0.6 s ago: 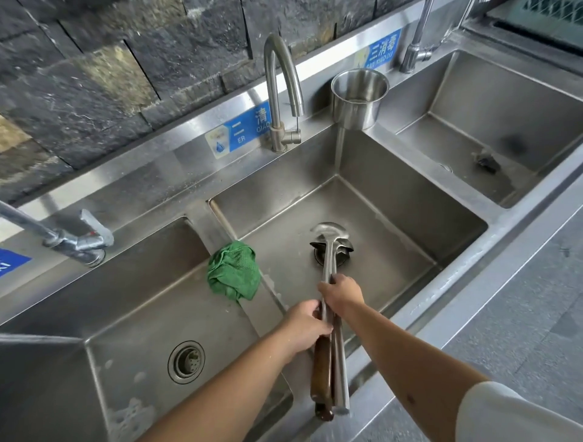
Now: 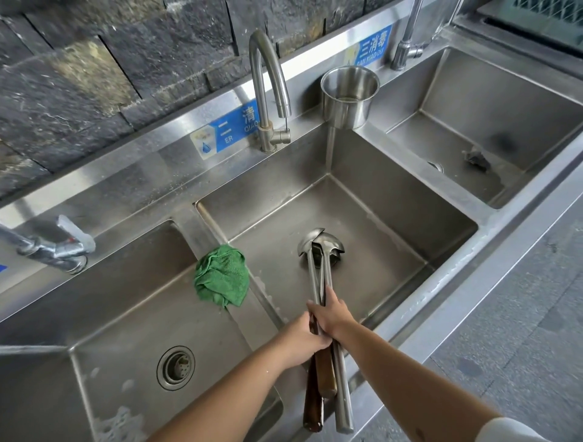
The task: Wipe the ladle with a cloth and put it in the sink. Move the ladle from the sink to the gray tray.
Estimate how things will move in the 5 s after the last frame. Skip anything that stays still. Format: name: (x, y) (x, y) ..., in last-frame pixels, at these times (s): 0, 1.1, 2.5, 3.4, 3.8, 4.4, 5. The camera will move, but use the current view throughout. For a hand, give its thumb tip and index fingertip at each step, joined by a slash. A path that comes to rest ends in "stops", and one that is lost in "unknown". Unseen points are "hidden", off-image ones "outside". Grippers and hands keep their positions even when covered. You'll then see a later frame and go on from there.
bunch of long-handled steel ladles: (322, 314) (310, 310) (317, 299) (318, 291) (314, 264) (236, 264) outside
left hand: (332, 337)/(318, 314) (316, 311)/(313, 314) (315, 295)/(307, 304) (328, 286)/(330, 296) (322, 264)/(334, 271) (246, 258)/(265, 265) (86, 439)/outside
right hand: (307, 300)/(325, 285) (310, 308)/(309, 325) (314, 293)/(304, 308) (306, 298)/(302, 300) (304, 288)/(294, 288) (235, 307)/(222, 298) outside

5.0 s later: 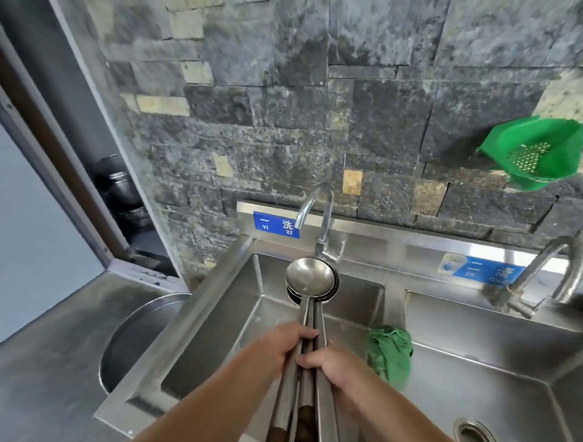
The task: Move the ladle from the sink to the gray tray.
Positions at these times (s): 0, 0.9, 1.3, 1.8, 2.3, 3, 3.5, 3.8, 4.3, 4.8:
bunch of long-handled steel ladles: (309, 335) outside outside hidden hidden hidden hidden hidden hidden hidden
left hand: (315, 342)/(325, 353) outside outside unknown
right hand: (297, 369)/(296, 358) outside outside unknown

